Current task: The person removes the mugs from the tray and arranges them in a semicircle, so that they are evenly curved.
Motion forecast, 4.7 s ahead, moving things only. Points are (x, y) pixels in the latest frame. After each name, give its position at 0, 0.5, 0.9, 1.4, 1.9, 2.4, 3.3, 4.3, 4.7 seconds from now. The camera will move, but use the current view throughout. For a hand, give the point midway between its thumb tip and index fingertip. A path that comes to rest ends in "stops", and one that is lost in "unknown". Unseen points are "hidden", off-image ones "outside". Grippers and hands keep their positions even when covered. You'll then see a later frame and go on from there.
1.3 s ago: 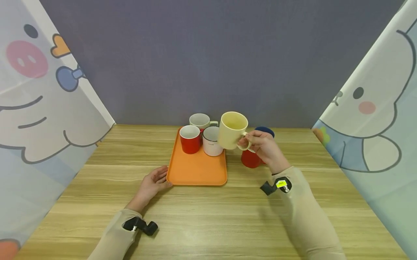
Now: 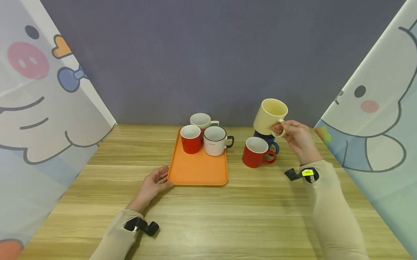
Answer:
pale yellow mug: (270, 117) (280, 114) (285, 115) (287, 118) (286, 125) (284, 132) (281, 137) stops
right hand: (285, 123) (294, 121) (299, 121) (300, 123) (297, 130) (293, 138) (289, 144) (288, 145) (299, 143)

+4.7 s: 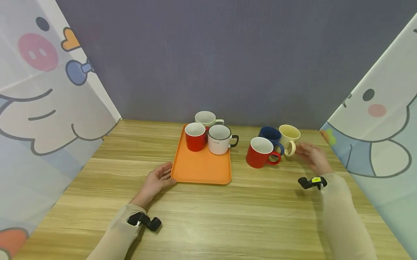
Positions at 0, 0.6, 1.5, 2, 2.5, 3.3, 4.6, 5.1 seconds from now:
right hand: (304, 144) (311, 135) (283, 126) (265, 126) (250, 125) (235, 133) (232, 140) (227, 140)

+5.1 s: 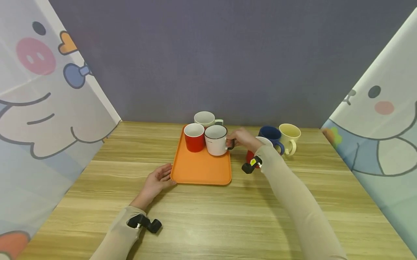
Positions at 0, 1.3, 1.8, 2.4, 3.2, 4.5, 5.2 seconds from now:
white mug with black rim and handle: (216, 141) (219, 137) (227, 128) (244, 120) (272, 116) (311, 125) hidden
right hand: (226, 140) (230, 137) (240, 129) (259, 122) (289, 120) (332, 131) unknown

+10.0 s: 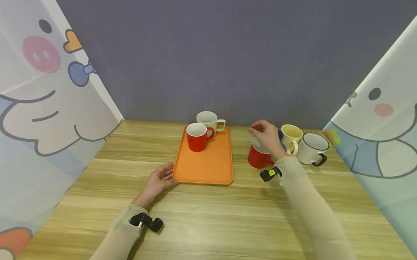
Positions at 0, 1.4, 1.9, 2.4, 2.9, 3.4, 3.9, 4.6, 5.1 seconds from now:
red mug with white interior: (197, 136) (197, 136) (197, 136) (196, 137) (196, 140) (195, 143) (194, 144) (196, 144) (206, 137)
right hand: (251, 128) (217, 135) (213, 133) (211, 132) (208, 139) (204, 144) (201, 147) (200, 145) (212, 139)

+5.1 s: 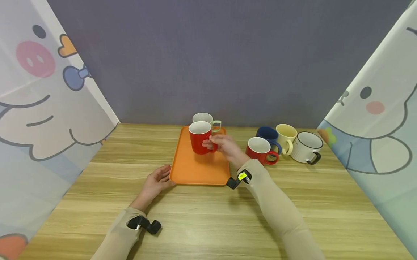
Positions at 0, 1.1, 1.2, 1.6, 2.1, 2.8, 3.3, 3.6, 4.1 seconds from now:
red mug with white interior: (201, 138) (227, 127) (230, 127) (244, 126) (261, 126) (282, 129) (298, 131) (310, 132) (328, 137)
right hand: (207, 140) (237, 131) (241, 131) (255, 131) (273, 131) (297, 135) (314, 137) (326, 140) (346, 144)

